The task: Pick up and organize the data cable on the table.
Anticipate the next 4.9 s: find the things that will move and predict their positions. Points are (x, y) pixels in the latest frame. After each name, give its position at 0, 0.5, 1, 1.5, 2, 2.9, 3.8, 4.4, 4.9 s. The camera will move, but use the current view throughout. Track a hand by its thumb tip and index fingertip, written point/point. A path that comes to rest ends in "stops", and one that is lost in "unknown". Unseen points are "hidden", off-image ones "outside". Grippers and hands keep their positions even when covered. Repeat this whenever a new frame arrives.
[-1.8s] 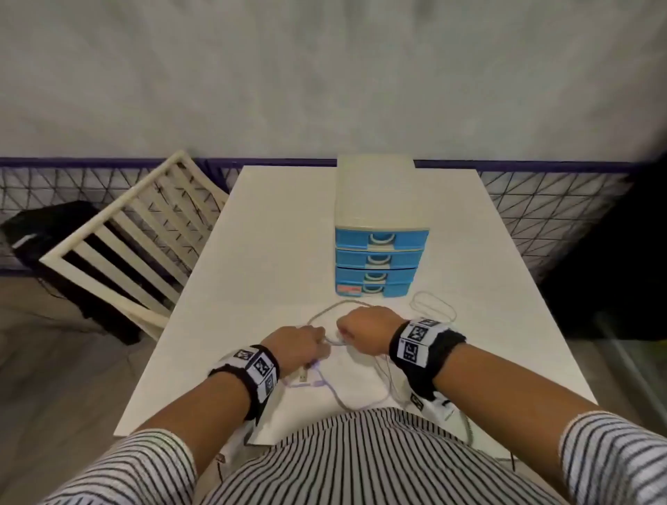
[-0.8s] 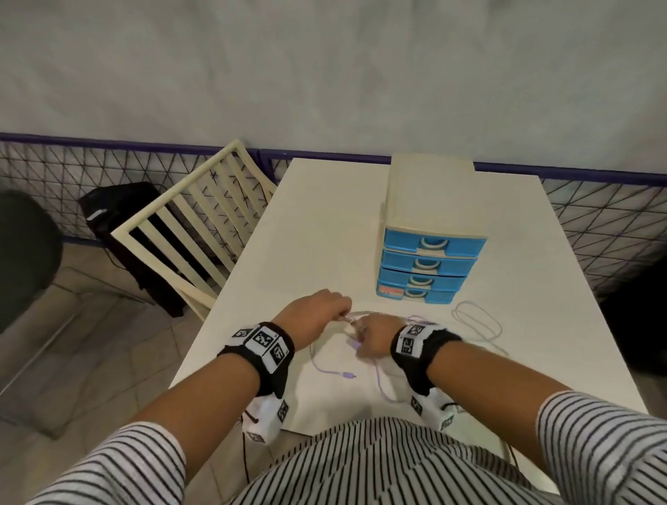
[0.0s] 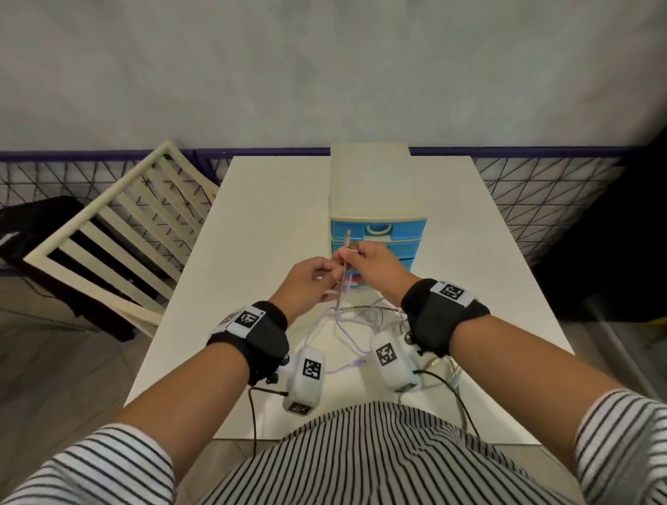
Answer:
bunch of purple, white and braided data cables: (346, 318) (367, 319) (385, 314) (363, 299) (361, 292) (362, 300) (360, 292) (365, 300) (363, 296)
left hand: (337, 272)/(341, 276) (347, 310)/(349, 316) (330, 320)/(328, 311) (301, 283)/(304, 280) (340, 225)/(344, 216) (321, 293)/(329, 308) (283, 286)/(295, 294) (346, 212)/(352, 190) (350, 206)/(362, 207)
right hand: (338, 250)/(336, 264) (353, 252)/(344, 259) (375, 245)/(376, 256) (363, 243)/(358, 255) (343, 235)/(337, 244) (368, 217)/(363, 229) (391, 201)/(386, 215) (353, 224)/(352, 234) (342, 230)/(333, 228)

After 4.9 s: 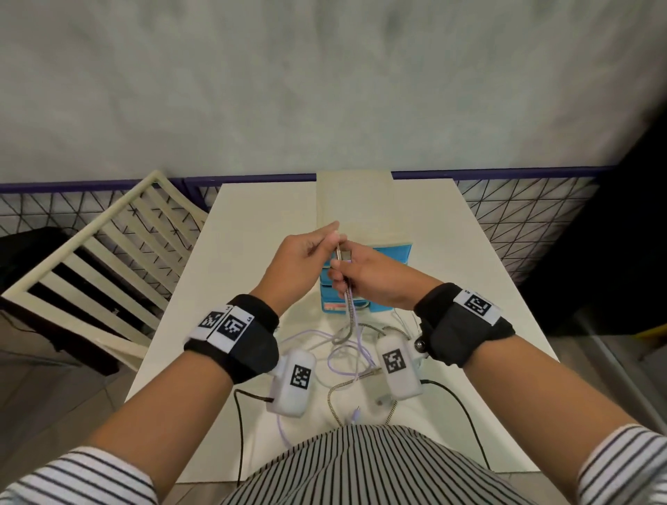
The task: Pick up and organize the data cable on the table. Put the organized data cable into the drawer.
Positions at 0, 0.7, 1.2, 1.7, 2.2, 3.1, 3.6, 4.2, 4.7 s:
bunch of purple, white and braided data cables: (351, 325) (348, 326) (340, 325) (351, 326) (339, 297) (368, 283) (373, 284) (363, 290) (344, 263)
left hand: (335, 236)/(347, 235) (352, 268)/(359, 293) (341, 251)/(348, 274) (365, 271)/(366, 295) (309, 326)/(300, 337) (387, 261)/(390, 263) (358, 270)/(364, 271) (360, 275)/(346, 229) (347, 258)/(342, 283)
right hand: (328, 259)/(319, 257) (345, 226)/(336, 221) (346, 226)/(330, 237) (361, 208)/(350, 230) (393, 172)/(383, 194) (372, 191)/(362, 206) (375, 212)/(368, 233) (347, 257)/(351, 280) (378, 226)/(376, 241)

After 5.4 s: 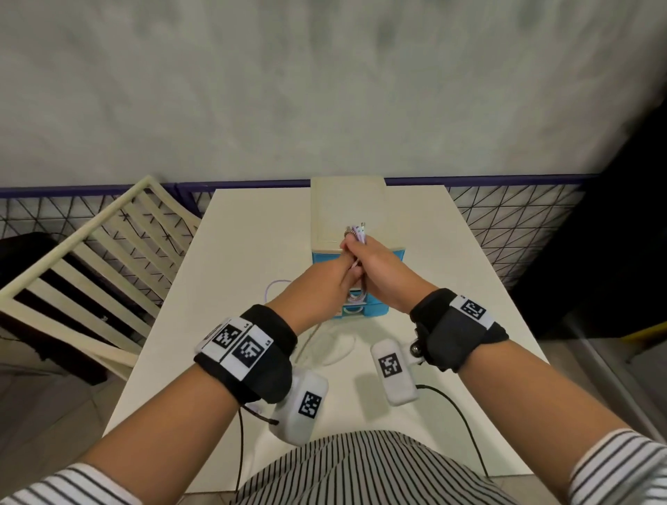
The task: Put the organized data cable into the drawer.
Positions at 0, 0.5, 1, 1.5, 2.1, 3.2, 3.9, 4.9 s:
bunch of purple, white and braided data cables: (354, 289) (363, 282) (367, 280) (370, 275) (364, 264) (365, 280) (363, 273) (358, 248)
left hand: (361, 264)/(367, 259) (352, 302)/(348, 321) (334, 309)/(327, 315) (292, 303)/(289, 325) (359, 255)/(373, 259) (357, 281)/(345, 228) (341, 248)/(340, 271) (350, 264)/(343, 277)
right hand: (345, 236)/(343, 248) (383, 194)/(373, 207) (379, 195)/(371, 209) (395, 182)/(386, 194) (363, 195)/(356, 210) (339, 260)/(334, 278) (344, 236)/(352, 257) (349, 212)/(351, 224)

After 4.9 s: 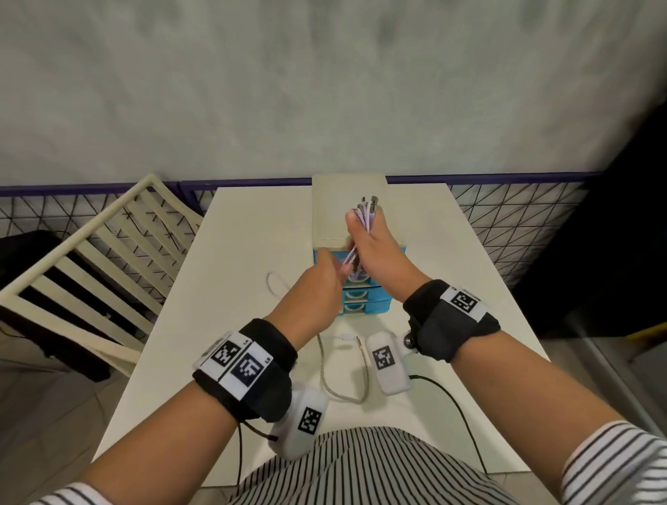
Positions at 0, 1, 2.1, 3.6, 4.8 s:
bunch of purple, white and braided data cables: (359, 245) (395, 253) (395, 257) (363, 266) (380, 251)
left hand: (351, 261)/(344, 273) (333, 298)/(320, 314) (344, 288)/(349, 300) (363, 247)/(372, 243) (345, 273)/(346, 282)
right hand: (350, 209)/(352, 221) (400, 196)/(387, 200) (380, 200)/(372, 212) (361, 202)/(342, 252) (360, 212)/(359, 224)

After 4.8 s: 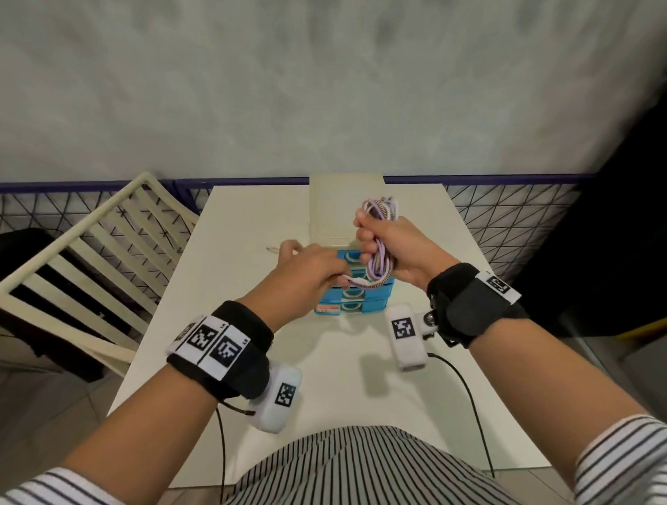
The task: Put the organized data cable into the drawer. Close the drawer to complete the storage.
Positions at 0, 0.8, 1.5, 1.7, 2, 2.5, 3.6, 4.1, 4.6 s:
bunch of purple, white and braided data cables: (378, 250) (371, 265) (374, 302) (375, 310) (377, 308) (334, 289) (354, 279) (385, 247) (355, 266)
blue plastic drawer with white handle: (352, 256) (352, 256) (352, 256) (352, 256) (352, 256) (352, 256) (359, 259) (357, 288) (357, 288)
left hand: (343, 271)/(344, 281) (346, 273)/(353, 263) (331, 295)/(360, 238) (322, 300)/(346, 253) (333, 284)/(345, 229) (336, 301)/(330, 296) (300, 252)/(321, 256) (313, 284)/(329, 299) (316, 285)/(331, 300)
right hand: (358, 210)/(357, 222) (341, 259)/(340, 257) (332, 301)/(332, 283) (337, 308)/(342, 301) (340, 305)/(333, 290) (347, 331)/(338, 269) (374, 279)/(367, 276) (406, 260)/(408, 262) (375, 269)/(378, 264)

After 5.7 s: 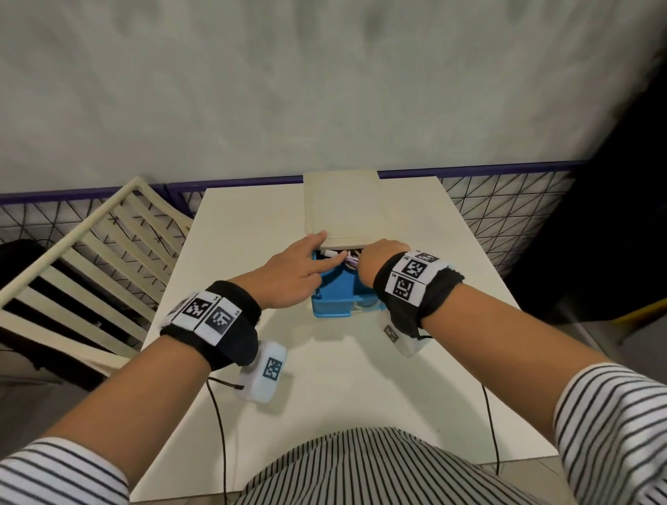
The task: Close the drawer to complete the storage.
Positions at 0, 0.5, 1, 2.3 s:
blue plastic drawer with white handle: (352, 289) (352, 289) (352, 289) (354, 257)
left hand: (317, 272)/(343, 250) (337, 273)/(349, 249) (352, 305)/(342, 250) (310, 257)/(336, 242)
right hand: (366, 266)/(373, 269) (362, 273)/(374, 273) (334, 260)/(358, 252) (385, 263)/(368, 245)

